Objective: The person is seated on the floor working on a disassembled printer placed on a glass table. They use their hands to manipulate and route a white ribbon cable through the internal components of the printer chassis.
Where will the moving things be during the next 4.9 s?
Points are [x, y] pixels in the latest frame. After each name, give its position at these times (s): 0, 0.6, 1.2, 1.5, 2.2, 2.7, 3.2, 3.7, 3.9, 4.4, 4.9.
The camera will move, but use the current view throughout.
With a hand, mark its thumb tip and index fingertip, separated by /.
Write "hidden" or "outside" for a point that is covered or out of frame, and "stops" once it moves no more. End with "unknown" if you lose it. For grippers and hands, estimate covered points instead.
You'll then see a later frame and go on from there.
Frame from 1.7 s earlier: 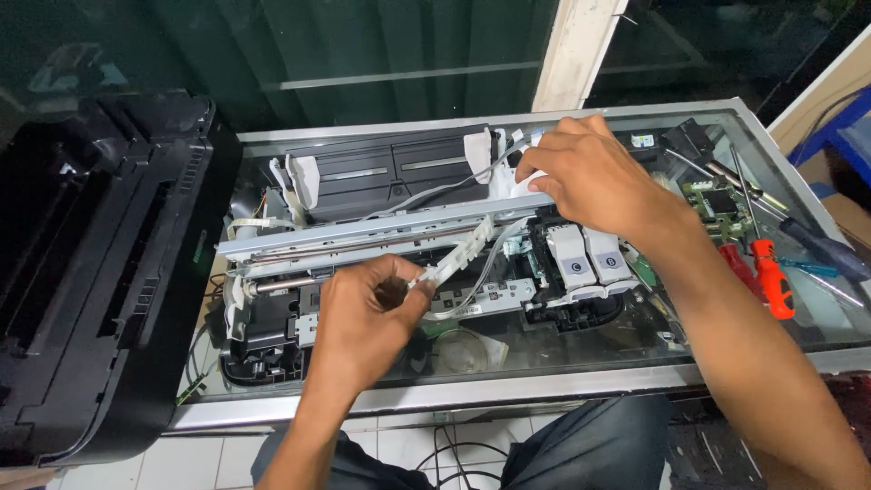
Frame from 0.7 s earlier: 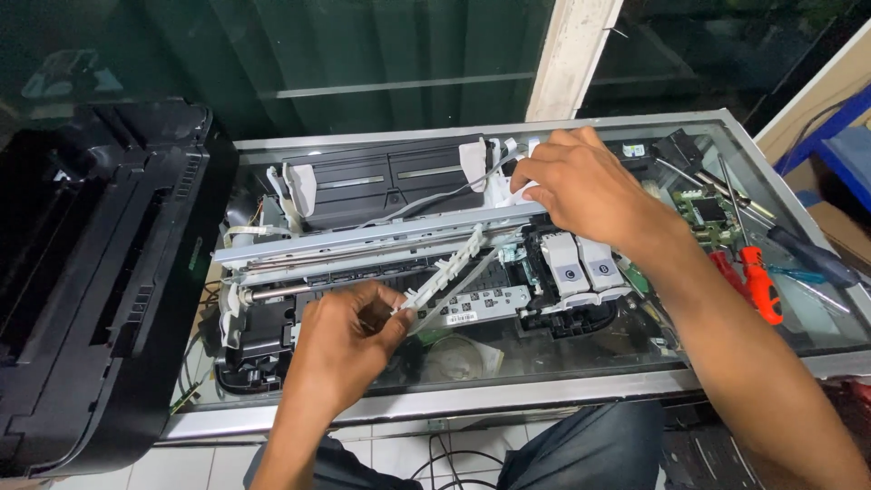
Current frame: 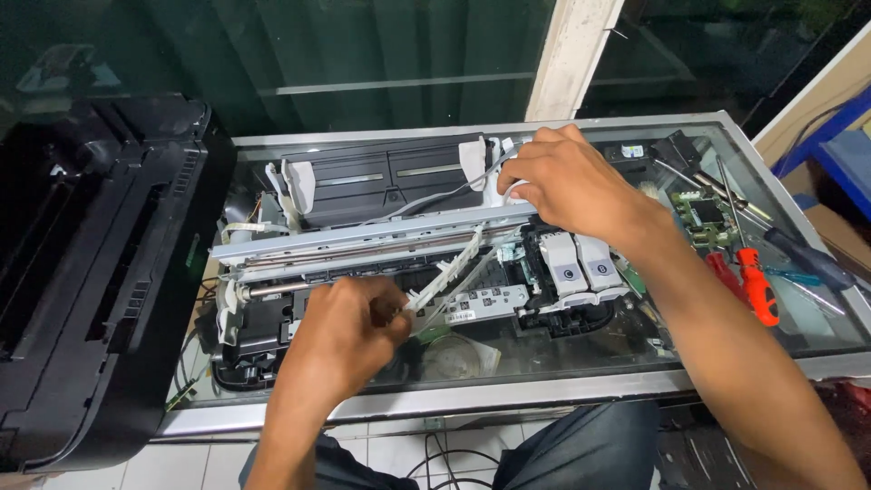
white ribbon cable with plastic guide: [450, 271] [435, 252] [438, 244] [435, 238] [433, 239] [435, 245] [439, 239] [434, 239] [430, 241] [434, 238] [421, 240]
left hand: [395, 323]/[403, 329] [382, 270]/[392, 272] [388, 278]/[391, 270] [384, 262]/[385, 251] [382, 258]/[383, 254] [384, 264]/[387, 263] [384, 258]/[380, 252] [382, 264]/[379, 253] [380, 258]/[371, 251] [378, 252]/[367, 253] [382, 250]/[372, 255]
right hand: [513, 198]/[508, 197] [506, 196]/[505, 191] [530, 190]/[530, 186] [534, 193]/[538, 187] [531, 192]/[532, 190] [540, 200]/[539, 196] [531, 194]/[532, 192] [506, 242]/[497, 231] [481, 259]/[478, 240] [477, 258]/[480, 243] [448, 259]/[446, 242]

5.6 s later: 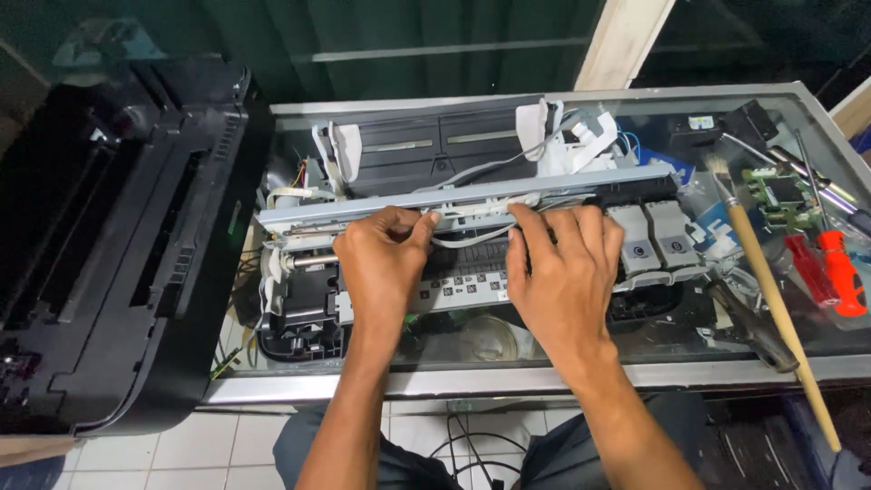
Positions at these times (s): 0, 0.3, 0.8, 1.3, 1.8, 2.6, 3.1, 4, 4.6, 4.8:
white ribbon cable with plastic guide: [482, 211] [491, 207] stops
right hand: [517, 229]/[511, 211] [520, 242]/[517, 217] [527, 231]/[552, 198] [524, 231]/[557, 190] [531, 217]/[552, 198] [534, 219]/[554, 202] [535, 220]/[557, 204] [528, 227]/[555, 202] stops

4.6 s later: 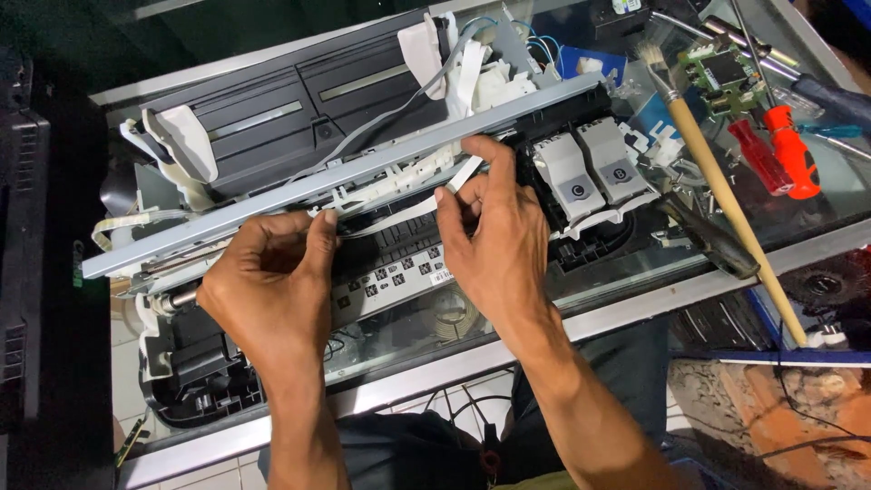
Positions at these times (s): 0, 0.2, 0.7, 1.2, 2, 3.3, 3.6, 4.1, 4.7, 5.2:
left hand: [330, 209]/[314, 218] [329, 208]/[312, 216] [327, 208]/[310, 211] [331, 206]/[319, 214] [324, 205]/[320, 217] [328, 226]/[308, 220] stops
right hand: [446, 193]/[468, 148] [445, 196]/[468, 147] [441, 206]/[471, 147] [441, 218]/[472, 149] [440, 220]/[466, 148] [440, 227]/[467, 151] [440, 227]/[465, 151] [444, 228]/[457, 160] stops

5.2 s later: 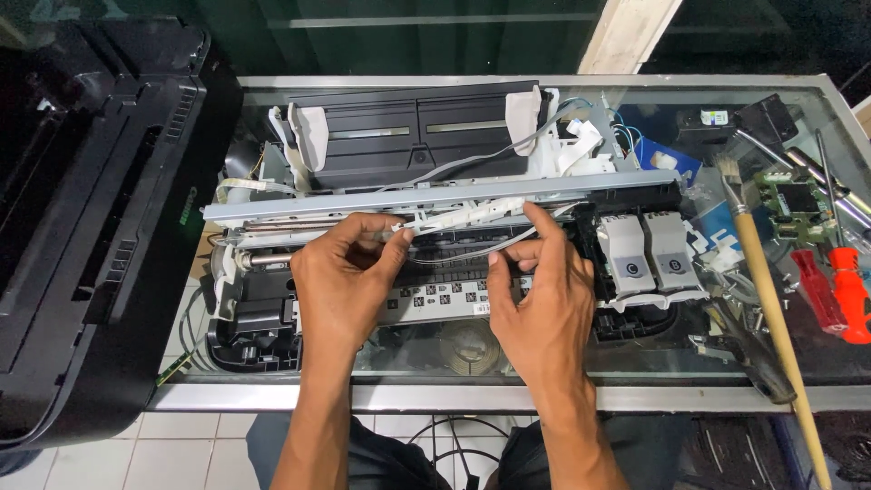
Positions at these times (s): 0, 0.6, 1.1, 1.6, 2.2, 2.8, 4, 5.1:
white ribbon cable with plastic guide: [465, 216] [464, 217] [463, 222] [460, 223] [464, 226] [463, 229] [500, 269] [520, 297]
left hand: [402, 232]/[400, 224] [402, 233]/[401, 229] [412, 249]/[408, 235] [415, 248]/[407, 234] [420, 254]/[413, 243] [421, 254]/[410, 235] [469, 328]/[489, 287] [478, 362]/[493, 342]
right hand: [500, 263]/[528, 211] [500, 264]/[529, 211] [501, 263]/[527, 211] [499, 262]/[524, 211] [504, 265]/[528, 212] [512, 266]/[528, 213] [502, 248]/[527, 230] [515, 299]/[519, 284]

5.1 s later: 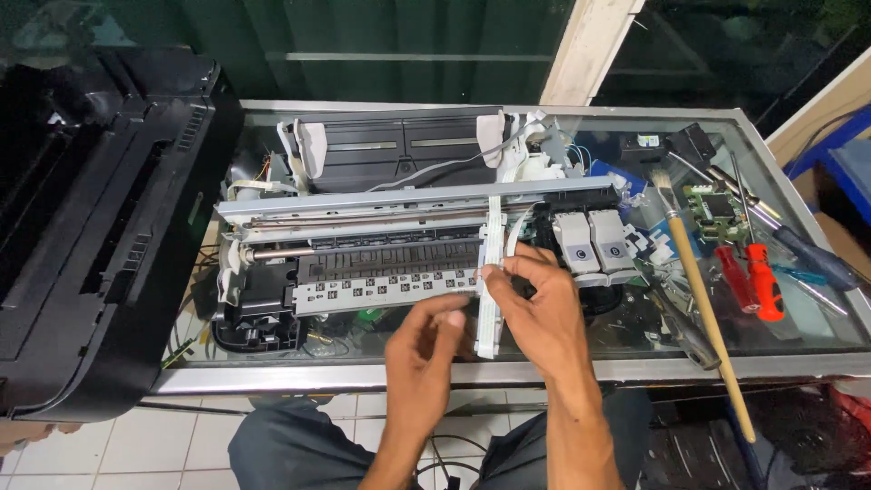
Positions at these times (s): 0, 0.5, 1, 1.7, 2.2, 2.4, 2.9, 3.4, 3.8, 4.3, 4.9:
white ribbon cable with plastic guide: [491, 272] [488, 275] [471, 257] [448, 244] [447, 244] [438, 240] [435, 239] [425, 231] [422, 220] [438, 216] [449, 219]
left hand: [457, 317]/[469, 304] [483, 313]/[476, 347] [452, 306]/[455, 321] [418, 252]/[399, 282] [422, 249]/[417, 272] [415, 238]/[389, 259] [416, 240]/[417, 270] [386, 254]/[392, 240] [376, 236]/[377, 231] [377, 231]/[379, 224] [388, 238]/[389, 236]
right hand: [487, 271]/[491, 264] [482, 270]/[481, 276] [512, 298]/[507, 271] [492, 313]/[484, 303] [493, 246]/[488, 214] [481, 224]/[471, 214] [473, 220]/[466, 216] [464, 216]/[468, 217] [462, 209]/[468, 208] [507, 216]/[505, 188] [545, 159]/[515, 160]

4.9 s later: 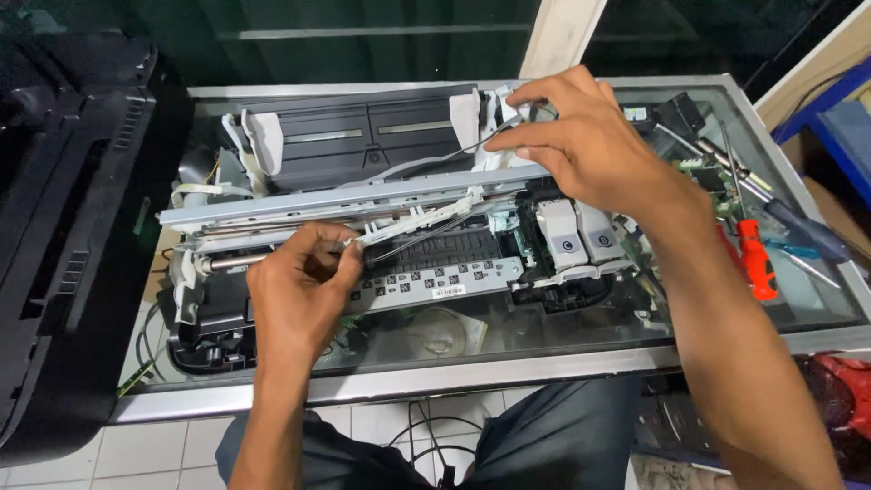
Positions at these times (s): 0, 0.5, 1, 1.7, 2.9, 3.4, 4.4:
left hand: [355, 246]/[357, 244] [374, 245]/[370, 247] [382, 253]/[377, 253] [380, 262]/[376, 269] [382, 252]/[378, 262] [390, 264]/[386, 272] [393, 257]/[385, 253]
right hand: [525, 147]/[492, 151] [493, 165]/[477, 151] [501, 172]/[481, 158] [493, 178]/[485, 170] [494, 175]/[488, 164] [490, 191]/[485, 168] [497, 193]/[483, 160]

